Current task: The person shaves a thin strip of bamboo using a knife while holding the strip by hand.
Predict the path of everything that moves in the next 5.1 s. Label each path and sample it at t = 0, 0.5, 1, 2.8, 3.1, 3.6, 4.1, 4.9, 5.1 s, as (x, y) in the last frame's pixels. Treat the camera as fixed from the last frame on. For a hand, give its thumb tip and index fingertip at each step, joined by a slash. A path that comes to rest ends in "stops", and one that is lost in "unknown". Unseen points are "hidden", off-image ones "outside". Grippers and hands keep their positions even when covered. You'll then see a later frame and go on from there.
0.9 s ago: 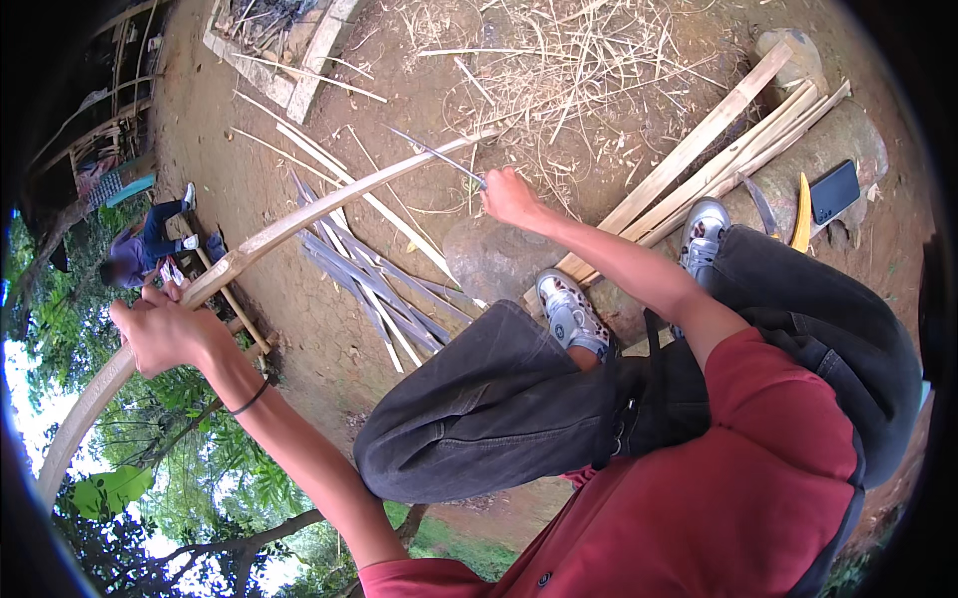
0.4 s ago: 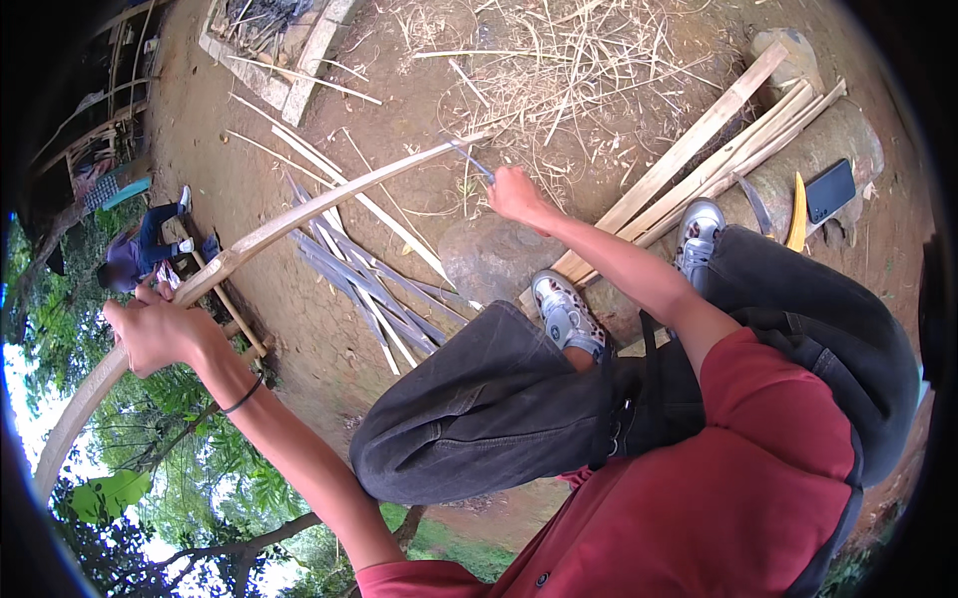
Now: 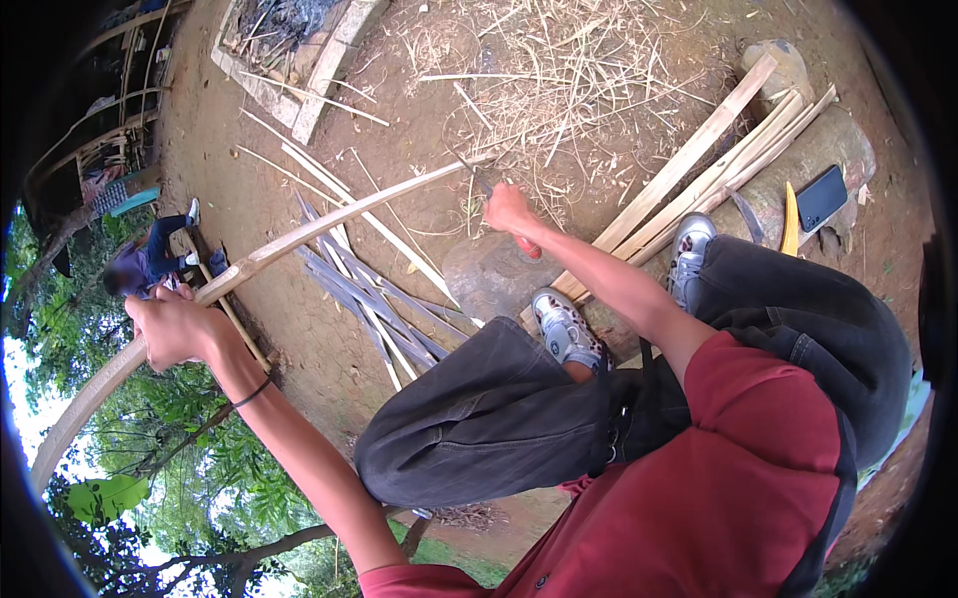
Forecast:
long thin bamboo strip: (260, 257) (267, 262) (264, 259) (259, 223) (255, 241) stops
knife with red handle: (489, 193) (488, 192) (486, 193) (507, 186) (478, 196) (483, 195) (490, 189) (520, 183) (504, 179)
left hand: (141, 294)/(156, 307) (150, 300)/(161, 312) (143, 298)/(158, 316) (144, 276)/(145, 283) (139, 281)/(143, 286) (133, 294)/(145, 298) stops
right hand: (492, 208)/(497, 208) (492, 207)/(496, 209) (491, 207)/(496, 210) (498, 204)/(504, 206) (487, 207)/(491, 209) (491, 206)/(498, 208) (491, 203)/(496, 203) (523, 194)/(526, 195) (505, 194)/(509, 201)

